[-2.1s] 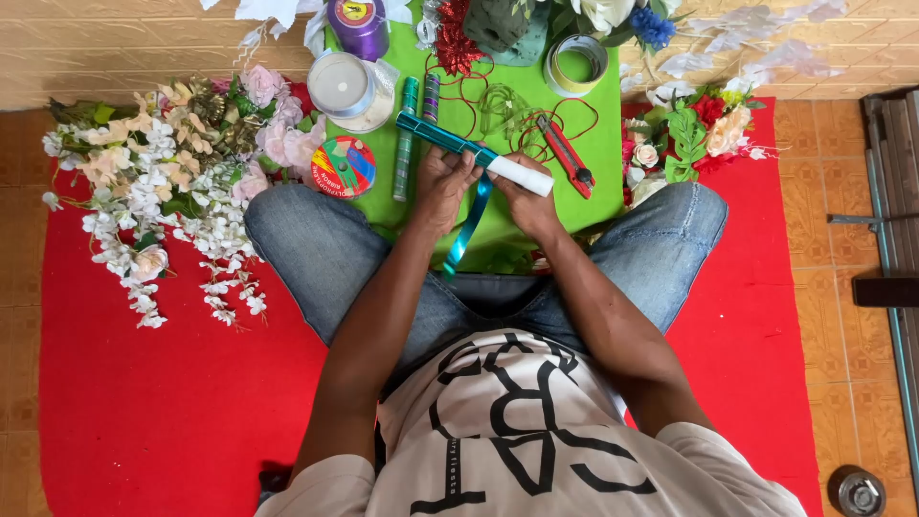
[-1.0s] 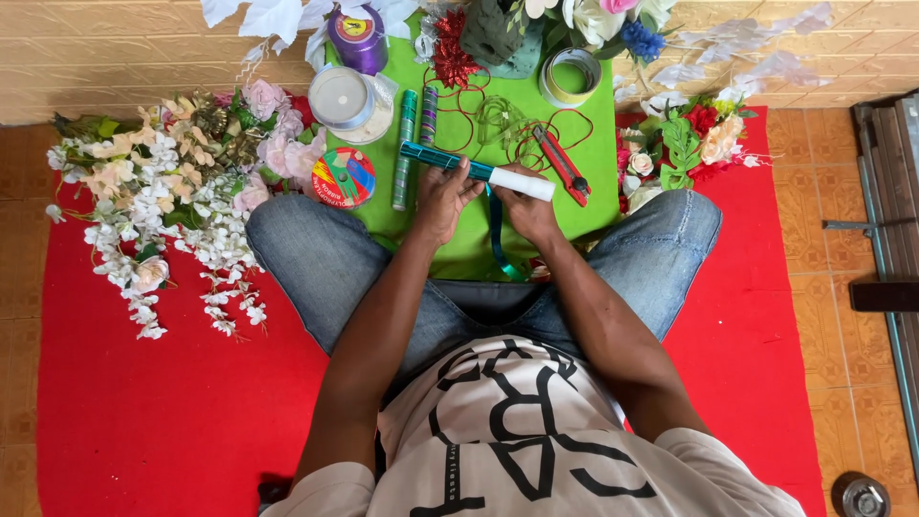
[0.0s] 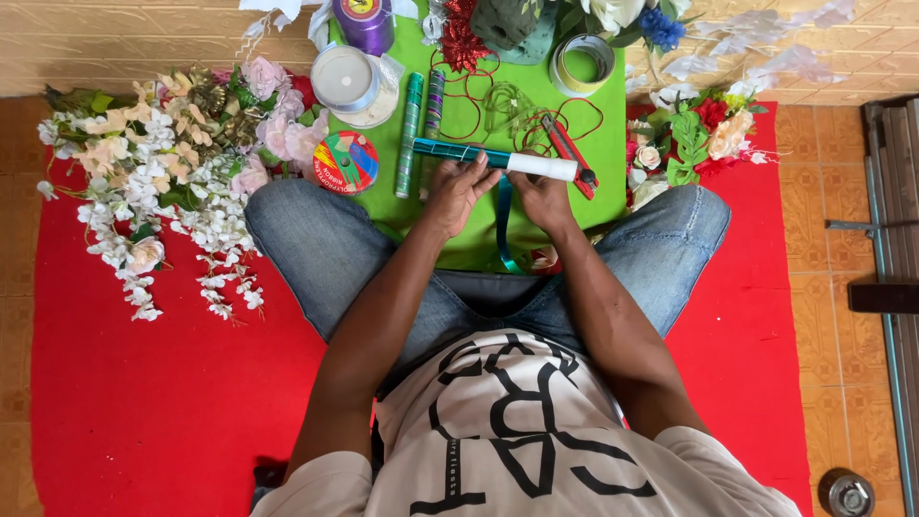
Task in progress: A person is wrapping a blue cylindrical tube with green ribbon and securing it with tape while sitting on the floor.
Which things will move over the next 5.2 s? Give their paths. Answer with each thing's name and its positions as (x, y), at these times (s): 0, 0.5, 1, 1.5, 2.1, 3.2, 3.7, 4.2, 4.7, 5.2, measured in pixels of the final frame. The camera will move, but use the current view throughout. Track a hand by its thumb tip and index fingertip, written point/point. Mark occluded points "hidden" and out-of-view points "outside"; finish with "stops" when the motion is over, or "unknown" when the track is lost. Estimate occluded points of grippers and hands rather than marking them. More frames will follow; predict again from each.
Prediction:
white tube wrapped in teal ribbon: (495, 158) (490, 155) (493, 158) (491, 164) (461, 145) (463, 150) stops
shiny teal ribbon: (504, 218) (501, 213) (508, 213) (517, 202) (490, 150) (483, 153) (501, 171) stops
left hand: (484, 155)/(485, 153) (482, 154)/(477, 147) (486, 155)/(475, 155) (484, 154)/(474, 155) (455, 137)/(453, 132) (463, 138)/(459, 139) (470, 144)/(463, 144) stops
right hand: (509, 169)/(503, 166) (510, 162)/(509, 158) (515, 164)/(517, 152) (521, 156)/(517, 153) (551, 140)/(515, 150) (518, 163)/(513, 151) (518, 165)/(511, 156) (506, 170)/(507, 152) (526, 153)/(508, 153) (506, 169)/(504, 157)

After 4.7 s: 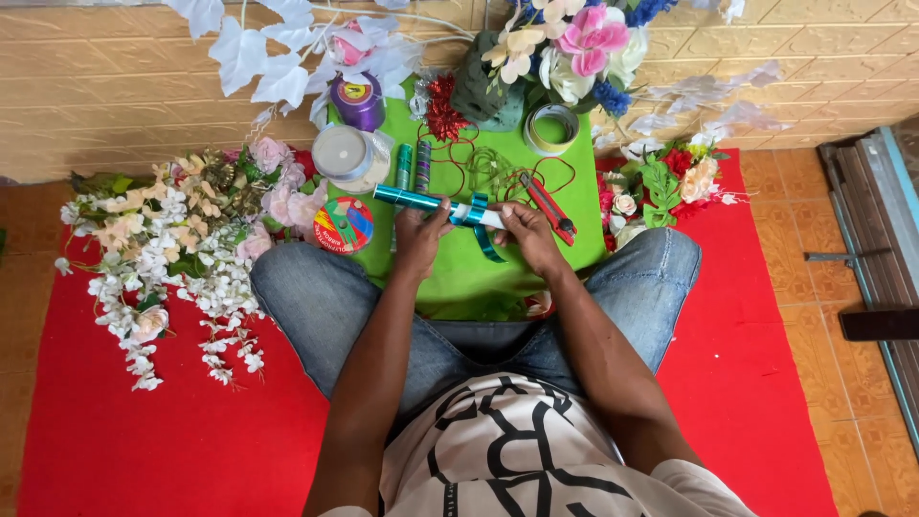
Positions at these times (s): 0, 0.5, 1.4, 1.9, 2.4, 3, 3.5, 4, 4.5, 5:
shiny teal ribbon: (478, 223) (480, 224) (481, 225) (476, 221) (479, 219) (477, 217) (478, 218) (477, 219) (479, 207) (489, 207)
left hand: (447, 201)/(445, 199) (450, 203)/(448, 201) (452, 205)/(448, 202) (452, 201)/(446, 198) (449, 203)/(448, 198) (447, 204)/(444, 197) (447, 205)/(442, 199) (450, 207)/(443, 201) (451, 209)/(443, 202) (471, 215)/(457, 203)
right hand: (505, 207)/(489, 207) (489, 222)/(486, 211) (486, 225)/(486, 215) (508, 205)/(495, 200) (506, 208)/(500, 199) (501, 213)/(500, 199) (499, 215)/(496, 203) (497, 218)/(494, 206) (492, 223)/(494, 207) (488, 217)/(493, 214)

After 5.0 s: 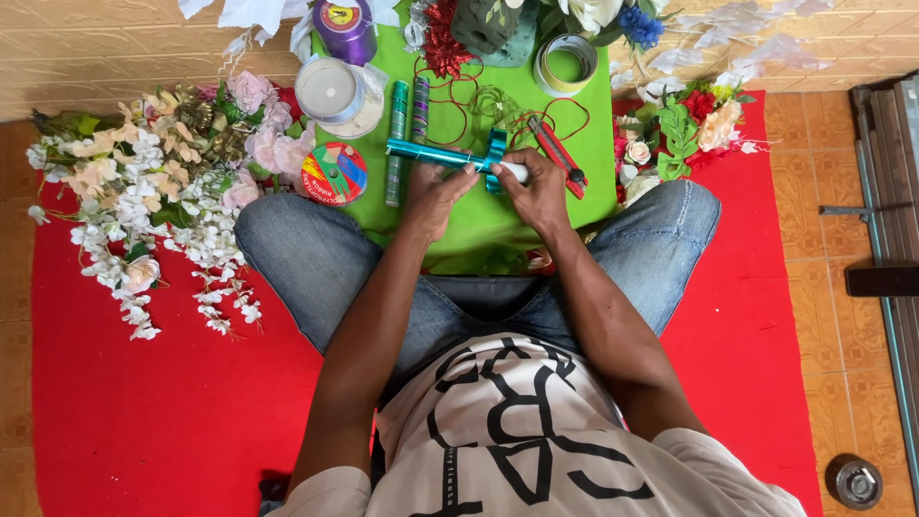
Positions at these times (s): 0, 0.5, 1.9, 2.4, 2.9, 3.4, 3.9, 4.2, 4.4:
shiny teal ribbon: (494, 155) (493, 155) (481, 151) (472, 162) (482, 197) (510, 164) (508, 166) (504, 171) (479, 192)
left hand: (475, 165)/(459, 151) (475, 164)/(449, 142) (459, 155)/(450, 146) (463, 162)/(451, 147) (458, 154)/(443, 141) (462, 159)/(450, 142) (466, 160)/(450, 148) (469, 159)/(455, 158) (471, 158)/(461, 162)
right hand: (494, 167)/(499, 164) (489, 168)/(494, 165) (485, 176)/(479, 157) (486, 177)/(480, 158) (491, 172)/(486, 154) (498, 177)/(489, 173) (489, 184)/(480, 181) (489, 185)/(481, 186) (489, 181)/(477, 171)

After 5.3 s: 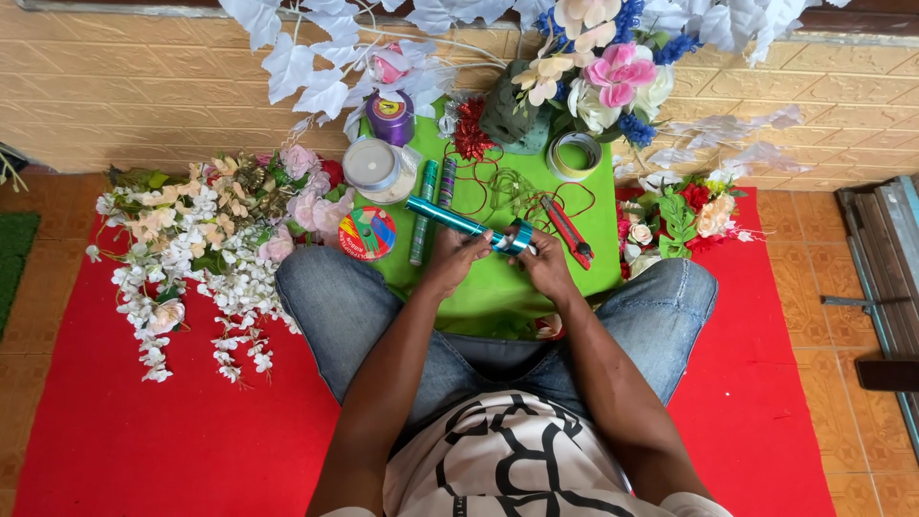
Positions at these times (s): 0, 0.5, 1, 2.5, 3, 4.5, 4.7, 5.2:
shiny teal ribbon: (518, 237) (525, 238) (524, 238) (499, 277) (500, 279) (499, 287) stops

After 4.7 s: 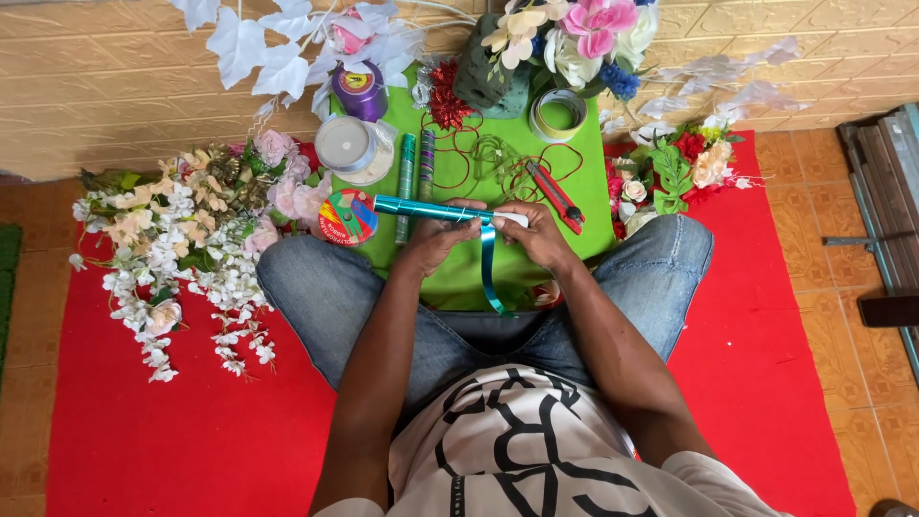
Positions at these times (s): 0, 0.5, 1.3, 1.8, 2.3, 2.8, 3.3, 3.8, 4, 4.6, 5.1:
white tube wrapped in teal ribbon: (451, 213) (449, 210) (440, 207) (437, 207) (448, 213) (447, 215) (447, 214) (446, 199) (442, 195) (451, 198) (449, 199)
shiny teal ribbon: (487, 263) (490, 265) (499, 196) (486, 192) (498, 197) (498, 199) (494, 208) (494, 196) (490, 191) (484, 195) (508, 192)
left hand: (484, 223)/(484, 204) (472, 208)/(474, 205) (472, 206)/(468, 199) (464, 201)/(459, 199) (481, 210)/(477, 202) (481, 214)/(477, 204) (481, 217)/(477, 206) (475, 204)/(464, 194) (471, 204)/(462, 191) (482, 211)/(472, 198) (479, 210)/(469, 200)
right hand: (493, 223)/(489, 218) (491, 220)/(487, 212) (506, 203)/(494, 195) (488, 223)/(495, 186) (496, 208)/(501, 204) (496, 211)/(501, 207) (492, 217)/(495, 214) (492, 212)/(496, 204) (493, 210)/(496, 200) (496, 209)/(497, 204) (505, 204)/(504, 203)

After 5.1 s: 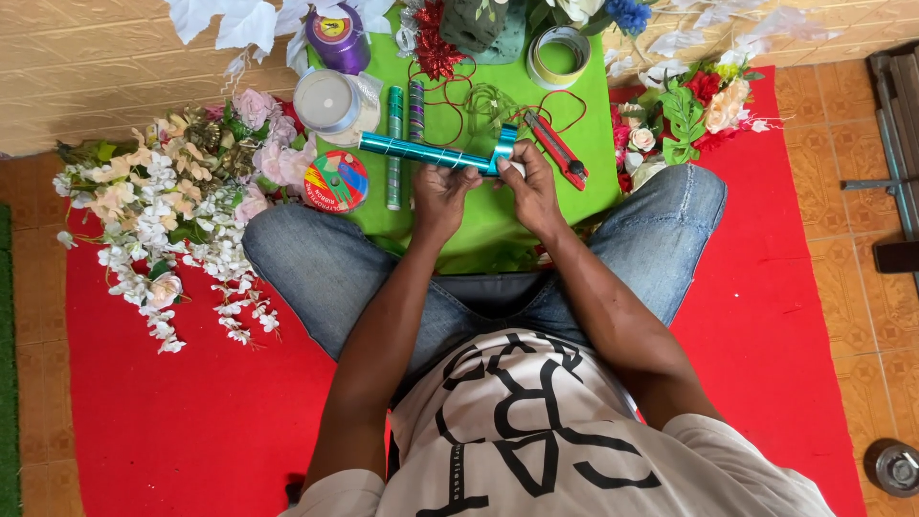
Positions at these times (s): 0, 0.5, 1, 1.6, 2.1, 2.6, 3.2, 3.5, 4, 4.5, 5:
white tube wrapped in teal ribbon: (441, 157) (421, 154) (418, 152) (421, 152) (434, 156) (435, 157) (442, 160) stops
shiny teal ribbon: (504, 146) (490, 146) (496, 150) (500, 177) (533, 161) (531, 152) (526, 147) (520, 148) (520, 147) (513, 154) (509, 155)
left hand: (474, 168)/(463, 157) (452, 158)/(442, 147) (448, 155)/(436, 150) (450, 153)/(436, 149) (467, 157)/(452, 153) (467, 159)/(456, 157) (476, 162)/(467, 162) (478, 166)/(470, 165) (478, 166)/(469, 165) (479, 170)/(472, 171) (481, 170)/(468, 163)
right hand: (502, 160)/(501, 159) (491, 168)/(499, 170) (478, 182)/(489, 163) (477, 177)/(479, 171) (491, 162)/(494, 162) (488, 165)/(491, 157) (496, 155)/(497, 155) (496, 158)/(502, 164) (495, 159)/(503, 167) (492, 164)/(503, 170) (493, 163)/(495, 167)

